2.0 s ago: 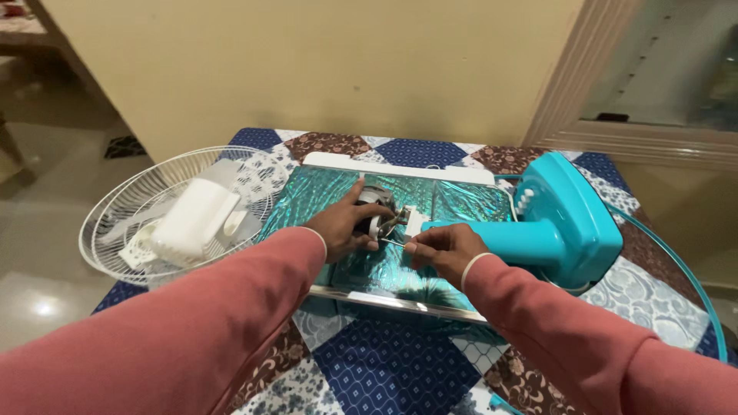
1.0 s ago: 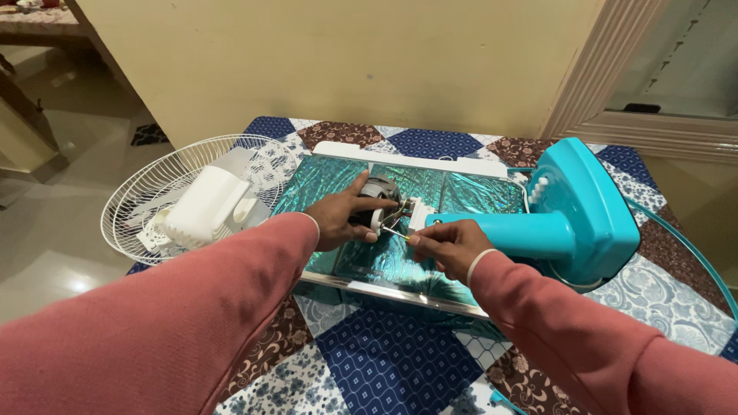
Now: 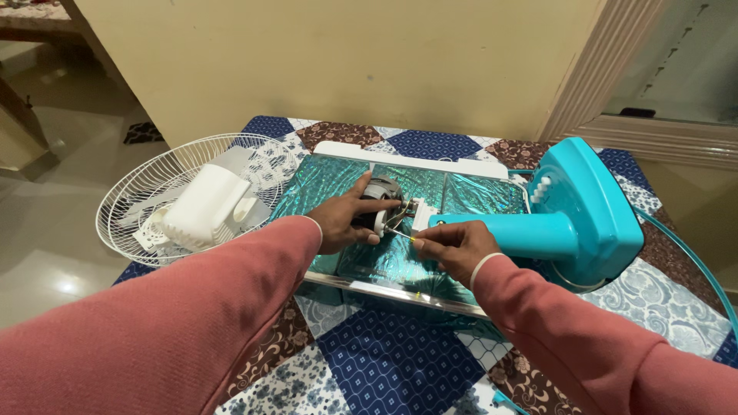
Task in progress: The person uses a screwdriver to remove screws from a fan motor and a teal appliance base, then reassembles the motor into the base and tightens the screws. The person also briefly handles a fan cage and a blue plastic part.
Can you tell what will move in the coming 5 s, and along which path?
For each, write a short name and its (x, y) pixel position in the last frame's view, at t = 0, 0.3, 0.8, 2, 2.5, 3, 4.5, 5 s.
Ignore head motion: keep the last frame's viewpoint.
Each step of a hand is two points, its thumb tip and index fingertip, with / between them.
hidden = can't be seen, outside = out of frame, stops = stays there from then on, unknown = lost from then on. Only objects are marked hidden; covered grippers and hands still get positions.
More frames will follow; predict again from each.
right hand: (415, 245)/(413, 240) (414, 247)/(414, 241) (415, 246)/(415, 238) (425, 230)/(417, 238) (424, 230)/(416, 236) (421, 233)/(416, 234) (423, 238)/(419, 227) (425, 238)/(429, 239)

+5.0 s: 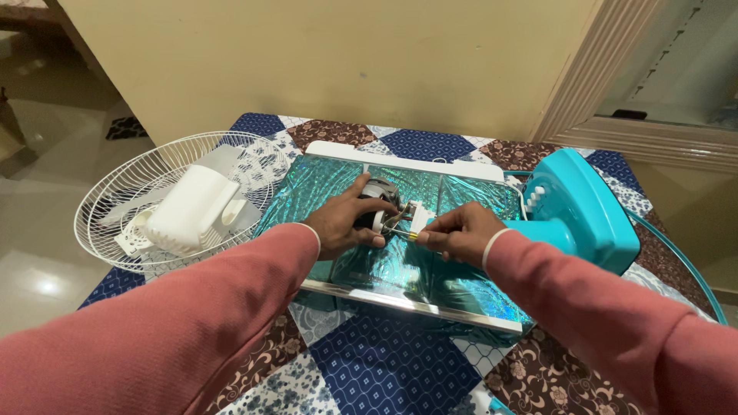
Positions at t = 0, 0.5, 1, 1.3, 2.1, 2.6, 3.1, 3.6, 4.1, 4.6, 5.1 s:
right hand: (420, 240)/(424, 241) (419, 246)/(418, 236) (425, 239)/(426, 228) (423, 233)/(437, 219) (420, 244)/(430, 227) (421, 227)/(434, 255) (424, 242)/(432, 224) (423, 238)/(437, 234) (411, 247)/(413, 232) (422, 219)/(419, 241) (422, 230)/(427, 232)

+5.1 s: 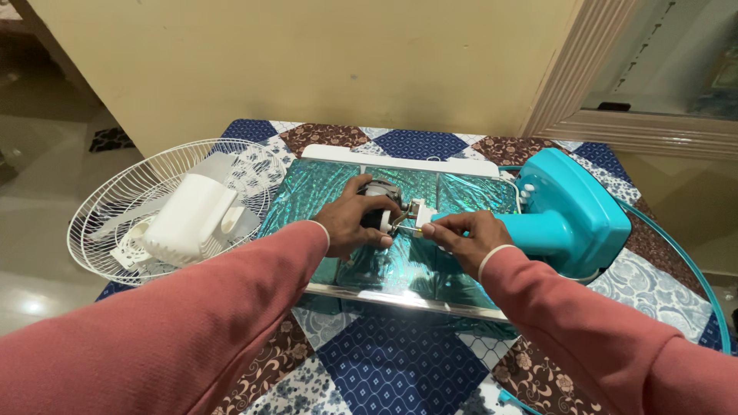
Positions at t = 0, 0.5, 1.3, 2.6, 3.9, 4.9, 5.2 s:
right hand: (425, 229)/(429, 232) (427, 231)/(430, 233) (427, 232)/(429, 239) (433, 239)/(437, 230) (424, 247)/(426, 232) (433, 235)/(431, 231) (434, 239)/(435, 234)

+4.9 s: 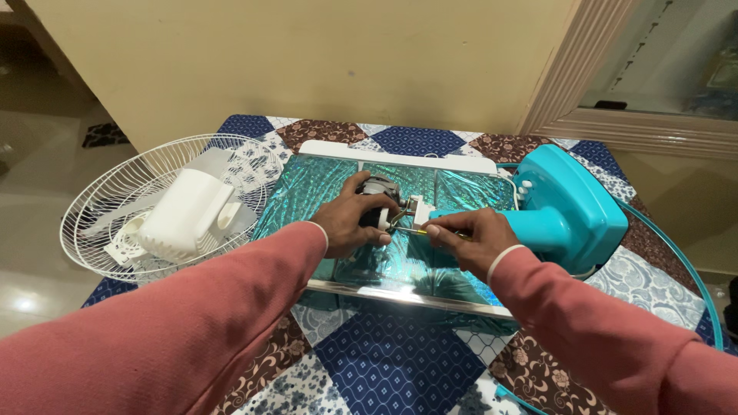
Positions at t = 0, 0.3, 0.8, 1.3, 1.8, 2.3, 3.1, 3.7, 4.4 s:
yellow-handled screwdriver: (428, 233) (428, 234) (427, 236) (434, 232) (439, 220) (431, 209) (433, 231) (424, 236) (423, 234)
left hand: (388, 245)/(395, 216) (389, 245)/(396, 217) (390, 246)/(395, 216) (391, 245)/(397, 217) (398, 242)/(401, 201) (394, 239)/(402, 209) (396, 241)/(401, 217) stops
right hand: (431, 232)/(429, 228) (431, 236)/(432, 231) (424, 230)/(427, 240) (426, 245)/(429, 223) (417, 239)/(423, 238) (401, 221)/(405, 229) (430, 246)/(434, 230) (426, 245)/(424, 235) (427, 241)/(424, 226)

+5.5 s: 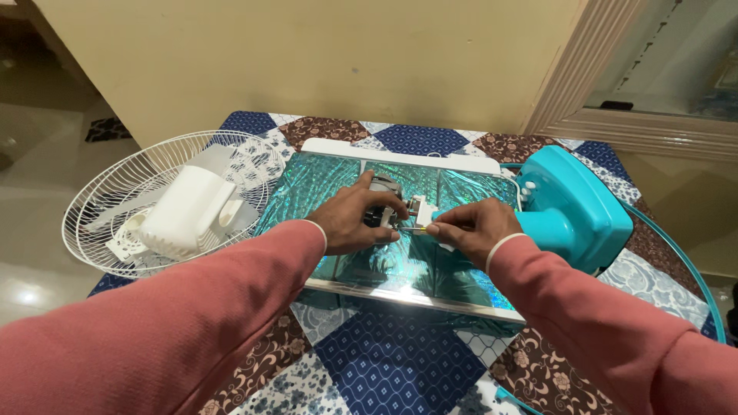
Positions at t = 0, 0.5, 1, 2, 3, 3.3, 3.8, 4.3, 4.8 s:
yellow-handled screwdriver: (427, 229) (429, 233) (437, 211) (453, 198) (452, 199) (456, 199) (451, 211) (444, 201) (379, 208)
metal fan motor: (382, 201) (382, 201) (383, 201) (383, 202) (382, 205) (382, 204) (382, 206) (372, 211) (349, 223)
left hand: (397, 240)/(403, 216) (400, 240)/(405, 216) (396, 242)/(404, 208) (395, 245)/(399, 211) (399, 239)/(401, 210) (404, 239)/(401, 212) (403, 253)/(401, 212) (374, 220)/(373, 210) (308, 232)/(312, 229)
right hand: (433, 231)/(441, 225) (428, 245)/(431, 231) (399, 220)/(402, 230) (402, 223)/(404, 220) (405, 220)/(404, 218) (406, 222)/(405, 221) (407, 237)/(407, 235) (399, 219)/(400, 216) (330, 234)/(333, 223)

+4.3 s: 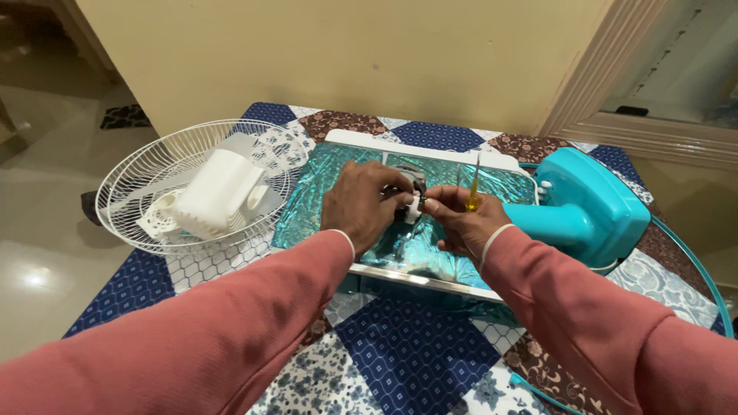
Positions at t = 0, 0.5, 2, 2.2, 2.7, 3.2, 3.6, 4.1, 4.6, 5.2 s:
yellow-handled screwdriver: (474, 188) (413, 191) (441, 221) (442, 216) (456, 204) (501, 186) (499, 199) (457, 211) (450, 222) (506, 270)
metal fan motor: (406, 194) (386, 204) stops
left hand: (408, 202)/(406, 193) (347, 208)/(349, 207) (337, 227)/(329, 241) (342, 215)/(338, 232) (352, 194)/(344, 215) (352, 198)/(350, 218) (350, 203)/(344, 215) (300, 225)/(291, 232) (302, 226)/(293, 234) (367, 223)/(356, 246)
right hand: (429, 203)/(428, 201) (364, 213)/(366, 204) (418, 251)/(414, 228) (417, 247)/(414, 225) (418, 223)/(426, 214) (471, 215)/(480, 199) (463, 217)/(468, 204) (427, 232)/(425, 219) (423, 244)/(422, 228) (470, 275)/(479, 274)

